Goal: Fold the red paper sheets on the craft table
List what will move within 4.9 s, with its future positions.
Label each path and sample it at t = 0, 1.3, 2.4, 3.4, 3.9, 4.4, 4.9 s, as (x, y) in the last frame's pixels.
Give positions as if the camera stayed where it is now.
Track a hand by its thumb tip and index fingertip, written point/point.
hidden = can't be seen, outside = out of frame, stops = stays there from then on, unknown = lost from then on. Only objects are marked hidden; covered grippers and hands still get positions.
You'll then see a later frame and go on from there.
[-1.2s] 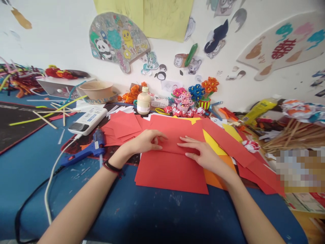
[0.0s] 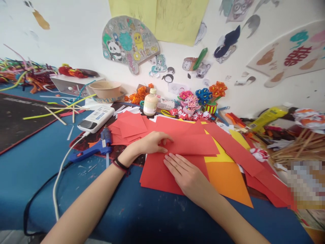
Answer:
left hand: (168, 151)/(174, 142) (171, 151)/(173, 138) (170, 151)/(173, 138) (176, 146)/(181, 137) stops
right hand: (178, 171)/(165, 161) (180, 168)/(167, 157) (200, 167)/(187, 156) (186, 154)/(177, 143) (197, 163)/(179, 153) (207, 141)/(196, 135) (196, 145)/(190, 134)

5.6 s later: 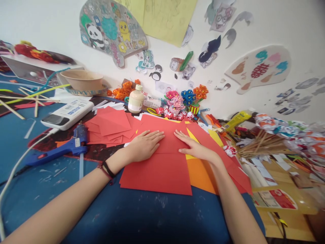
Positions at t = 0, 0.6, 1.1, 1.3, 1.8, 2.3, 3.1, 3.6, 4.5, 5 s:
folded red paper sheet: (169, 143) (169, 143) (172, 142) (175, 143) (179, 146) (180, 147) (182, 147) stops
right hand: (179, 150)/(175, 133) (178, 153)/(173, 133) (187, 135)/(180, 132) (187, 136)/(181, 133) (186, 140)/(182, 137) (186, 142)/(183, 139) stops

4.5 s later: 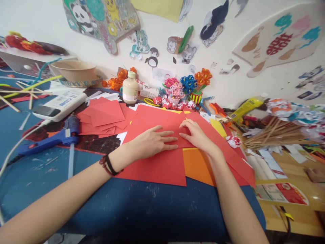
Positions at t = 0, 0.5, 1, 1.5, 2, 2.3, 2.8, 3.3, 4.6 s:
folded red paper sheet: (177, 137) (177, 136) (178, 137) (176, 137) (171, 137) (171, 137) (169, 137) (169, 138) (178, 136)
left hand: (165, 146)/(178, 148) (159, 150)/(174, 155) (167, 150)/(174, 149) (158, 151)/(166, 149) (144, 155)/(149, 153) (147, 154)/(156, 146) (128, 159)/(142, 150) (150, 158)/(159, 148) (178, 147)/(191, 148)

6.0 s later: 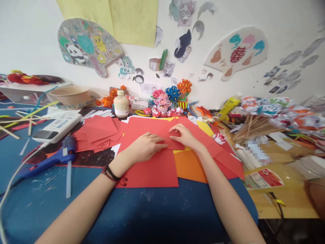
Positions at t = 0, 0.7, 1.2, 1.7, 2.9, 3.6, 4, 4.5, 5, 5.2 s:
folded red paper sheet: (166, 140) (159, 130) (156, 136) (157, 138) (152, 137) (149, 136) (153, 136) (151, 137) (153, 137) (154, 137)
left hand: (161, 149)/(169, 146) (149, 138)/(149, 140) (148, 140)/(147, 142) (157, 146)/(154, 147) (139, 146)/(135, 145) (124, 138)/(122, 135) (147, 130)/(146, 135) stops
right hand: (171, 136)/(170, 132) (166, 136)/(163, 137) (164, 143)/(159, 143) (163, 142)/(158, 137) (165, 142)/(160, 136) (164, 140)/(161, 135) (150, 148)/(159, 149) (154, 148)/(164, 149) (163, 147)/(174, 149) (166, 147)/(178, 150)

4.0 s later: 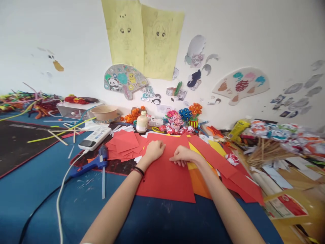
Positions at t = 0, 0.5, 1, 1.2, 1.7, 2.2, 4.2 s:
left hand: (165, 145)/(163, 150) (163, 145)/(161, 149) (163, 145)/(161, 149) (163, 145)/(162, 149) (163, 145)/(162, 149) (163, 145)/(161, 149) (153, 141)/(149, 142)
right hand: (168, 162)/(176, 164) (171, 162)/(180, 164) (179, 163)/(189, 165) (182, 162)/(193, 166) (190, 162)/(201, 168) (194, 165)/(203, 169) (182, 155)/(184, 149)

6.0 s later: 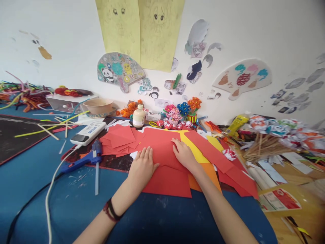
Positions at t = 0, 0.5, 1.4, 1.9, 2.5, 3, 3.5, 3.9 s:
folded red paper sheet: (164, 156) (158, 156) (169, 156) (167, 158) (169, 162) (166, 164) (163, 165) (161, 164)
left hand: (156, 162)/(152, 149) (145, 162)/(139, 154) (150, 135)/(152, 136) (152, 136)/(151, 139) (152, 162)/(159, 152) (159, 158)/(162, 151) (164, 154)/(158, 153) (158, 154)/(153, 153)
right hand: (175, 146)/(172, 140) (175, 147)/(170, 141) (186, 156)/(181, 155) (184, 165)/(178, 162) (184, 156)/(192, 173) (167, 155)/(162, 146) (168, 155)/(165, 145) (168, 155)/(165, 145)

